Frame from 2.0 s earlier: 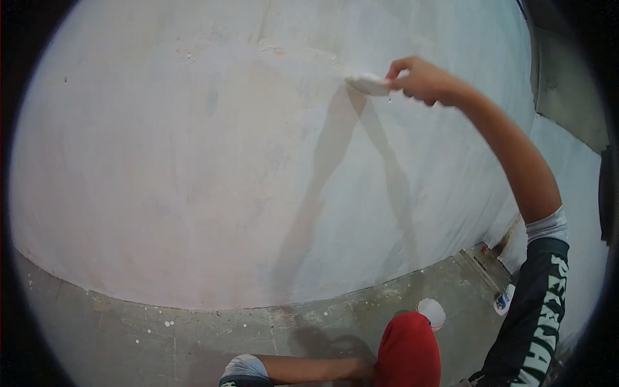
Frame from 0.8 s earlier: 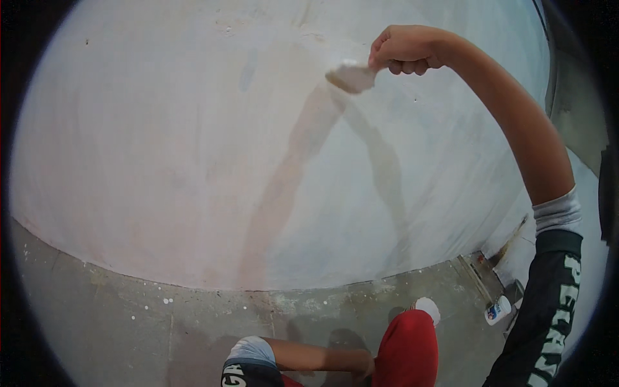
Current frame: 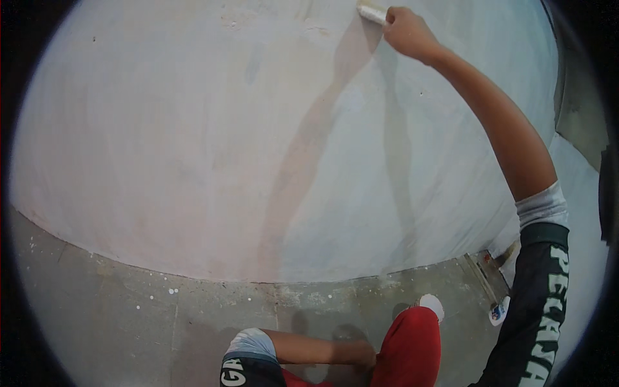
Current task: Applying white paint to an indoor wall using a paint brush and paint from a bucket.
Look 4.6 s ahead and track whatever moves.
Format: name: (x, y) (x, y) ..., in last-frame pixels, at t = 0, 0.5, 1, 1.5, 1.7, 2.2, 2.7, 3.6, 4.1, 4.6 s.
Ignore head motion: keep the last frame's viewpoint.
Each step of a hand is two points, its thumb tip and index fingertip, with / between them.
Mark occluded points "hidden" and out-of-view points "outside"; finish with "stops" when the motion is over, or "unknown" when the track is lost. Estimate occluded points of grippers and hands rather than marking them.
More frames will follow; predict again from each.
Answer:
white paint brush: (375, 15) (313, 210) (418, 268) (444, 298) (441, 292) (411, 317) (405, 322) (429, 308) (435, 313) (422, 256)
left hand: (354, 367)/(358, 364) (365, 372)/(367, 366) (342, 360)/(342, 357) (356, 331)/(355, 328) (357, 333)/(358, 327) (356, 337)/(355, 333) (355, 336)/(354, 331) (352, 338)/(350, 331) (347, 337)/(343, 329) (351, 332)/(342, 323)
right hand: (380, 18)/(393, 16) (337, 209)/(335, 205) (432, 276)/(426, 272) (452, 306)/(453, 302) (452, 300)/(452, 296) (418, 318)/(416, 318) (411, 323)/(410, 322) (441, 313)/(437, 317) (444, 319)/(439, 323) (430, 266)/(424, 269)

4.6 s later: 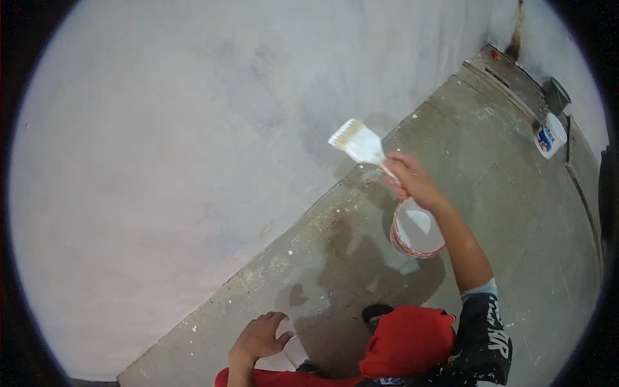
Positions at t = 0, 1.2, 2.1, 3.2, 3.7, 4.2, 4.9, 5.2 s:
white paint brush: (365, 147) (338, 176) (328, 183) (263, 61) (299, 144) (333, 157) (332, 193) (357, 173)
right hand: (388, 160)/(383, 165) (348, 179)/(349, 187) (338, 188)/(341, 196) (283, 76)/(286, 95) (313, 162)/(312, 169) (344, 162)/(346, 170) (342, 198)/(344, 205) (367, 192)/(370, 197)

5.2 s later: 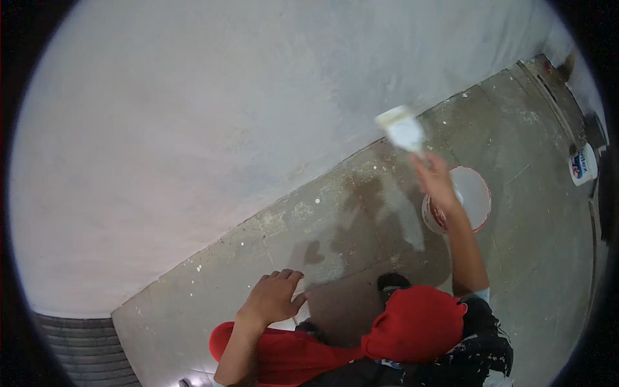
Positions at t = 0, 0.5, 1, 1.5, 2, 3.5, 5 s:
white paint brush: (405, 133) (492, 161) (408, 179) (385, 183) (424, 175) (362, 242) (360, 237)
red-rimmed paint bucket: (459, 200) (457, 204) (389, 245) (360, 257) stops
left hand: (306, 293)/(300, 274) (293, 305)/(285, 291) (273, 329)/(262, 316) (257, 316)/(248, 309) (264, 287)/(264, 278) (289, 276)/(290, 270) (266, 285)/(271, 279)
right hand: (413, 154)/(412, 160) (491, 177)/(484, 182) (417, 192)/(408, 203) (389, 199)/(384, 204) (407, 219)/(419, 211) (378, 240)/(397, 235) (374, 249)/(370, 239)

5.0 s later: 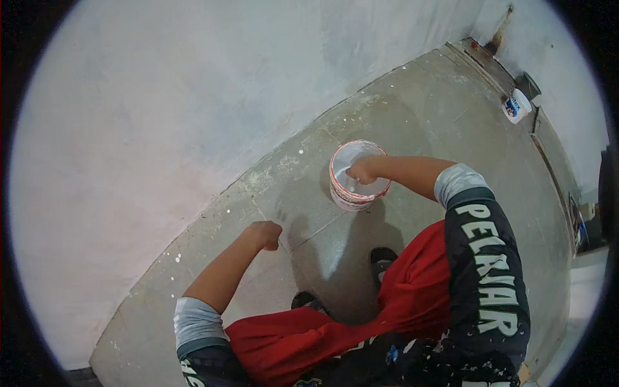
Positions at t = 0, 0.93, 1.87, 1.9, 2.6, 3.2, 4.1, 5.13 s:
white paint brush: (348, 174) (380, 156) (390, 76) (389, 63) hidden hidden outside hidden
left hand: (267, 243)/(269, 238) (270, 240)/(271, 235) (288, 228)/(287, 222) (291, 227)/(291, 221) (309, 225)/(313, 216) (316, 225)/(319, 219) (320, 223)/(326, 215) (320, 218)/(322, 214)
right hand: (364, 180)/(356, 175) (396, 147)/(400, 149) (417, 80)/(405, 95) (419, 68)/(405, 84) unknown

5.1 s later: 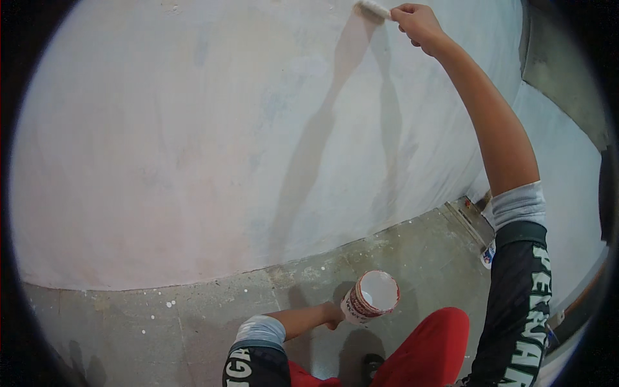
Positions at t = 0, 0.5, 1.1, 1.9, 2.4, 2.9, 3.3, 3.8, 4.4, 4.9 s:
white paint brush: (377, 11) (350, 82) (379, 34) (379, 295) (359, 301) (374, 294) (391, 280) (389, 246) (363, 264) (361, 252)
left hand: (328, 323)/(329, 320) (328, 330)/(328, 329) (307, 321)/(306, 319) (276, 338)/(276, 332) (265, 341)/(264, 338) (260, 342)/(261, 337) (260, 346)/(259, 341) (295, 325)/(297, 312) (298, 339)/(287, 332) (298, 339)/(286, 336)
right hand: (392, 13)/(392, 17) (368, 80)/(371, 87) (410, 48)/(406, 45) (389, 290)/(387, 288) (370, 302)/(366, 295) (388, 287)/(388, 289) (406, 272)/(404, 277) (401, 248)/(394, 256) (373, 271)/(367, 275) (367, 260)/(366, 264)

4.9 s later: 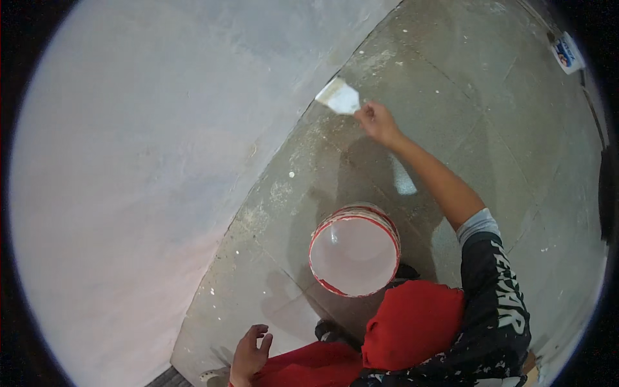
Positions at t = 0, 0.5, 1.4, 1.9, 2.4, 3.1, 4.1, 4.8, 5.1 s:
white paint brush: (342, 100) (297, 172) (283, 160) (261, 150) (241, 153) (225, 160) (263, 166) (259, 139) (272, 145)
left hand: (270, 335)/(263, 329) (269, 353)/(262, 345) (268, 372)/(260, 364) (268, 372)/(259, 364) (267, 373)/(258, 365) (266, 371)/(258, 363) stops
right hand: (357, 111)/(362, 114) (307, 187)/(310, 188) (294, 167)/(301, 173) (277, 163)/(282, 170) (260, 170)/(268, 177) (246, 177)/(256, 184) (275, 174)/(281, 180) (271, 149)/(278, 151) (282, 152)/(291, 160)

